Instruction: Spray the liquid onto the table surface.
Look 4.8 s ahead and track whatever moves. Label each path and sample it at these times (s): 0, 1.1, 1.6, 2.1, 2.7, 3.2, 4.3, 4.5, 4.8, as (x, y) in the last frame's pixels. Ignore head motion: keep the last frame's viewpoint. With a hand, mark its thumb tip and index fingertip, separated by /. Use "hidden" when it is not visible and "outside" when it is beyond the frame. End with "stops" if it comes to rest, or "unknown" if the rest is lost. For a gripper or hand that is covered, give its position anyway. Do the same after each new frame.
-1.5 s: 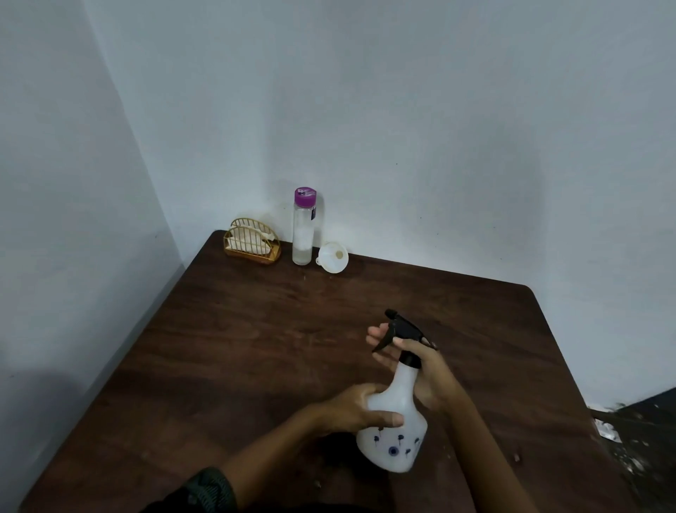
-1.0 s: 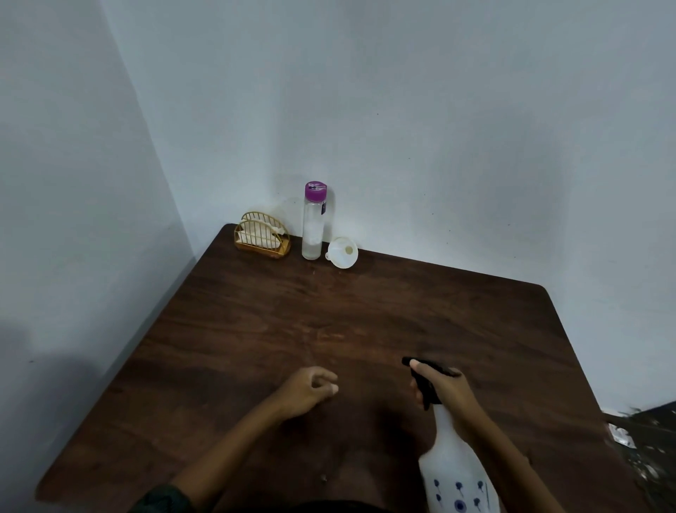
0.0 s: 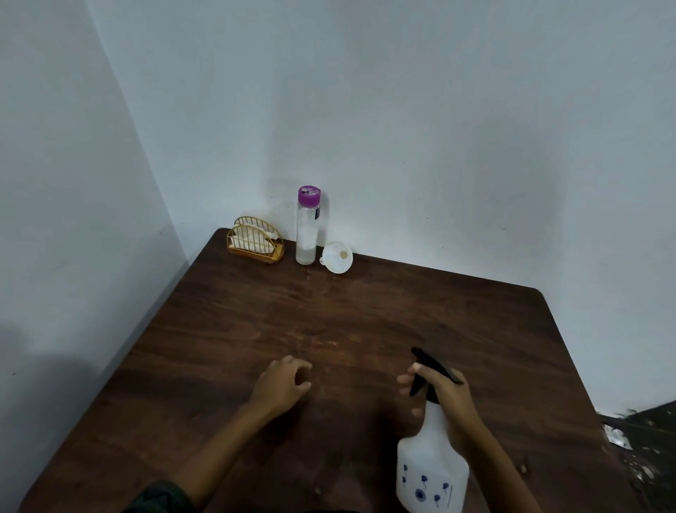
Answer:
white spray bottle with blue flowers: (432, 467) (452, 460) (458, 472) (428, 489) (418, 490) (412, 489) (434, 483) (452, 478) (455, 454)
black trigger spray head with tube: (431, 369) (447, 359) (448, 367) (391, 390) (402, 389) (402, 388) (413, 389) (420, 379) (437, 360)
left hand: (310, 379)/(311, 363) (301, 419)/(304, 360) (300, 420)/(304, 360) (300, 420)/(303, 361) (378, 374)/(384, 370) (382, 373)/(390, 366) (356, 376)/(362, 374) (320, 392)/(306, 346) (305, 415)/(292, 349)
right hand: (415, 366)/(409, 368) (431, 349)/(426, 363) (434, 362)/(425, 371) (371, 390)/(369, 404) (377, 389)/(371, 394) (377, 388)/(370, 389) (395, 394)/(389, 396) (403, 386)/(402, 391) (418, 363)/(413, 365)

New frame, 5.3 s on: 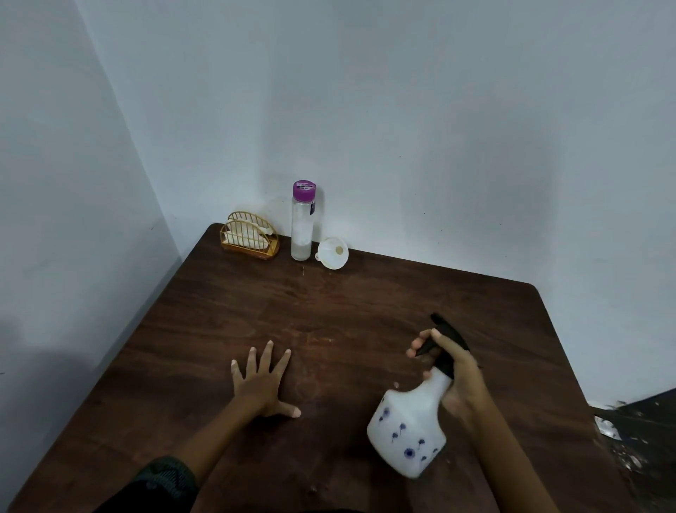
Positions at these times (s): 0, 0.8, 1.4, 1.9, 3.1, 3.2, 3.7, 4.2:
white spray bottle with blue flowers: (409, 426) (393, 381) (388, 386) (388, 378) (373, 381) (373, 380) (379, 364) (378, 369)
black trigger spray head with tube: (446, 337) (419, 304) (409, 289) (402, 270) (455, 205) (446, 216) (401, 269) (410, 290)
left hand: (300, 413)/(286, 347) (409, 402)/(391, 343) (391, 403)/(398, 347) (389, 390)/(396, 341) (378, 404)/(383, 348) (379, 402)/(383, 347) (388, 388)/(385, 333) (392, 389)/(387, 339)
right hand: (427, 333)/(419, 337) (404, 318)/(413, 316) (417, 311)/(399, 301) (415, 296)/(392, 282) (452, 231)/(453, 230) (444, 244)/(442, 240) (403, 294)/(398, 283) (388, 312)/(405, 300)

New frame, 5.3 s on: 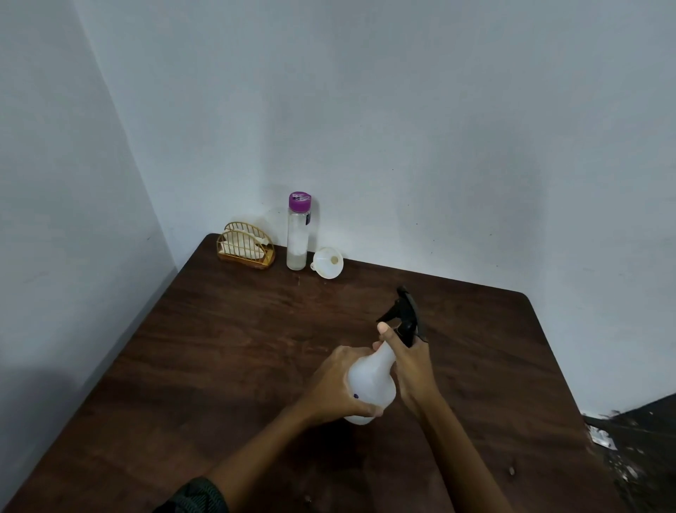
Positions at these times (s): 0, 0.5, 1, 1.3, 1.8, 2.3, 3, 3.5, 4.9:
white spray bottle with blue flowers: (372, 384) (369, 377) (369, 378) (370, 377) (367, 376) (410, 411) (411, 460) (424, 466) (429, 454)
black trigger spray head with tube: (405, 313) (404, 307) (405, 312) (405, 313) (401, 318) (414, 322) (405, 352) (410, 361) (387, 366)
left hand: (386, 408)/(379, 354) (383, 404)/(374, 347) (383, 402)/(373, 348) (388, 402)/(371, 344) (387, 395)/(360, 342) (369, 291)/(380, 293) (385, 332)/(386, 324) (336, 387)/(343, 390) (294, 401)/(268, 350)
right hand: (377, 327)/(389, 315) (380, 332)/(392, 321) (385, 329)/(396, 319) (382, 329)/(393, 327) (372, 331)/(383, 330) (409, 322)/(401, 346) (389, 356)/(369, 359) (394, 365)/(387, 376) (371, 369)/(366, 370)

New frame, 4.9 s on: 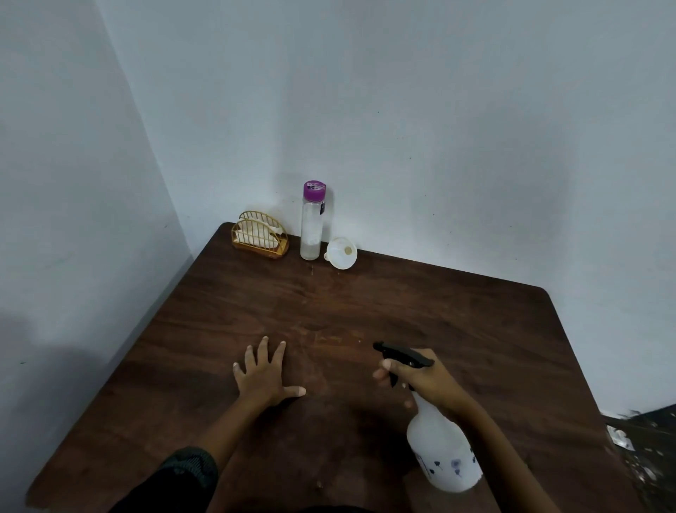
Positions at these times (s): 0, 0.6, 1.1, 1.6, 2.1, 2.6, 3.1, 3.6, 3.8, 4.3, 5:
white spray bottle with blue flowers: (441, 446) (443, 431) (420, 442) (407, 448) (416, 453) (408, 448) (419, 454) (418, 453) (409, 430) (414, 430) (422, 437)
black trigger spray head with tube: (400, 358) (449, 337) (421, 348) (405, 363) (408, 366) (412, 365) (409, 364) (414, 364) (426, 346) (428, 340) (436, 343)
left hand: (306, 389)/(281, 338) (306, 389)/(281, 338) (384, 335)/(394, 330) (392, 334)/(395, 346) (397, 348)/(404, 350) (400, 348)/(408, 351) (397, 348)/(407, 351) (400, 354)/(409, 353) (412, 422)/(405, 379) (411, 456)/(407, 394) (416, 458)/(415, 406)
right hand: (384, 360)/(379, 361) (434, 330)/(427, 338) (398, 350)/(389, 347) (380, 366)/(376, 360) (384, 367)/(379, 367) (384, 369)/(383, 371) (386, 369)/(385, 372) (390, 368)/(386, 363) (404, 351)/(394, 341) (408, 344)/(399, 340) (420, 332)/(408, 346)

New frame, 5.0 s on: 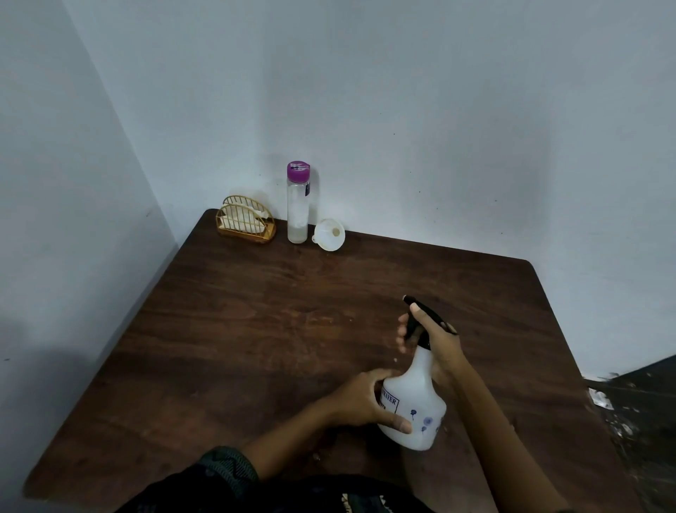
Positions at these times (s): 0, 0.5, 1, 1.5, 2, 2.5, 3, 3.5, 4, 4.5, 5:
white spray bottle with blue flowers: (413, 405) (414, 403) (422, 395) (421, 392) (437, 379) (391, 364) (368, 363) (367, 361) stops
black trigger spray head with tube: (425, 316) (428, 315) (417, 310) (368, 326) (416, 298) (406, 288) (372, 310) (367, 320) (366, 326) (369, 324) (393, 265)
left hand: (408, 425)/(407, 378) (409, 423)/(403, 373) (407, 412)/(396, 370) (310, 385)/(289, 331) (295, 395)/(274, 331) (405, 396)/(395, 338) (381, 387)/(363, 335) (373, 384)/(362, 328) (372, 384)/(357, 327) (373, 384)/(357, 326) (372, 386)/(361, 330)
right hand: (408, 307)/(398, 321) (413, 311)/(400, 317) (400, 311)/(396, 306) (354, 336)/(349, 335) (400, 300)/(401, 303) (392, 289)/(387, 278) (360, 333)/(379, 328) (361, 341)/(367, 312) (364, 340)/(371, 329) (367, 339)/(367, 323) (380, 293)/(386, 264)

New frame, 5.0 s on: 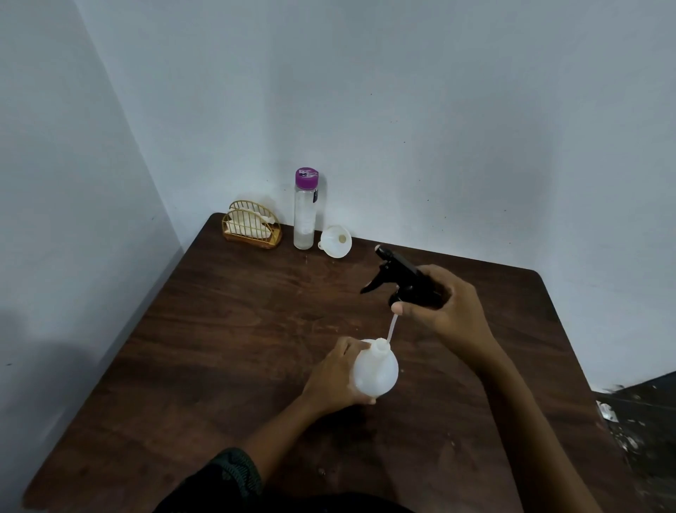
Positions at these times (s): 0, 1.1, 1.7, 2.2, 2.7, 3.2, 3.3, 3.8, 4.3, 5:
white spray bottle with blue flowers: (375, 370) (374, 374) (374, 374) (372, 375) (372, 379) (370, 380) (369, 380) (368, 381) (366, 380) (424, 420)
black trigger spray head with tube: (406, 278) (424, 229) (408, 251) (383, 299) (376, 331) (382, 327) (381, 327) (382, 330) (380, 329) (413, 329)
left hand: (380, 399)/(368, 341) (400, 324)/(400, 321) (391, 340)/(391, 335) (392, 353)/(385, 338) (385, 361)/(364, 320) (383, 354)/(364, 309) (384, 354)/(365, 305) (385, 355)/(372, 314) (380, 354)/(370, 311) (405, 435)/(404, 418)
right hand: (392, 307)/(399, 277) (423, 266)/(435, 220) (408, 284)/(412, 245) (385, 323)/(386, 298) (377, 350)/(380, 335) (366, 342)/(388, 346) (367, 338)/(389, 345) (365, 346)/(388, 346) (361, 346)/(383, 347) (392, 324)/(389, 337)

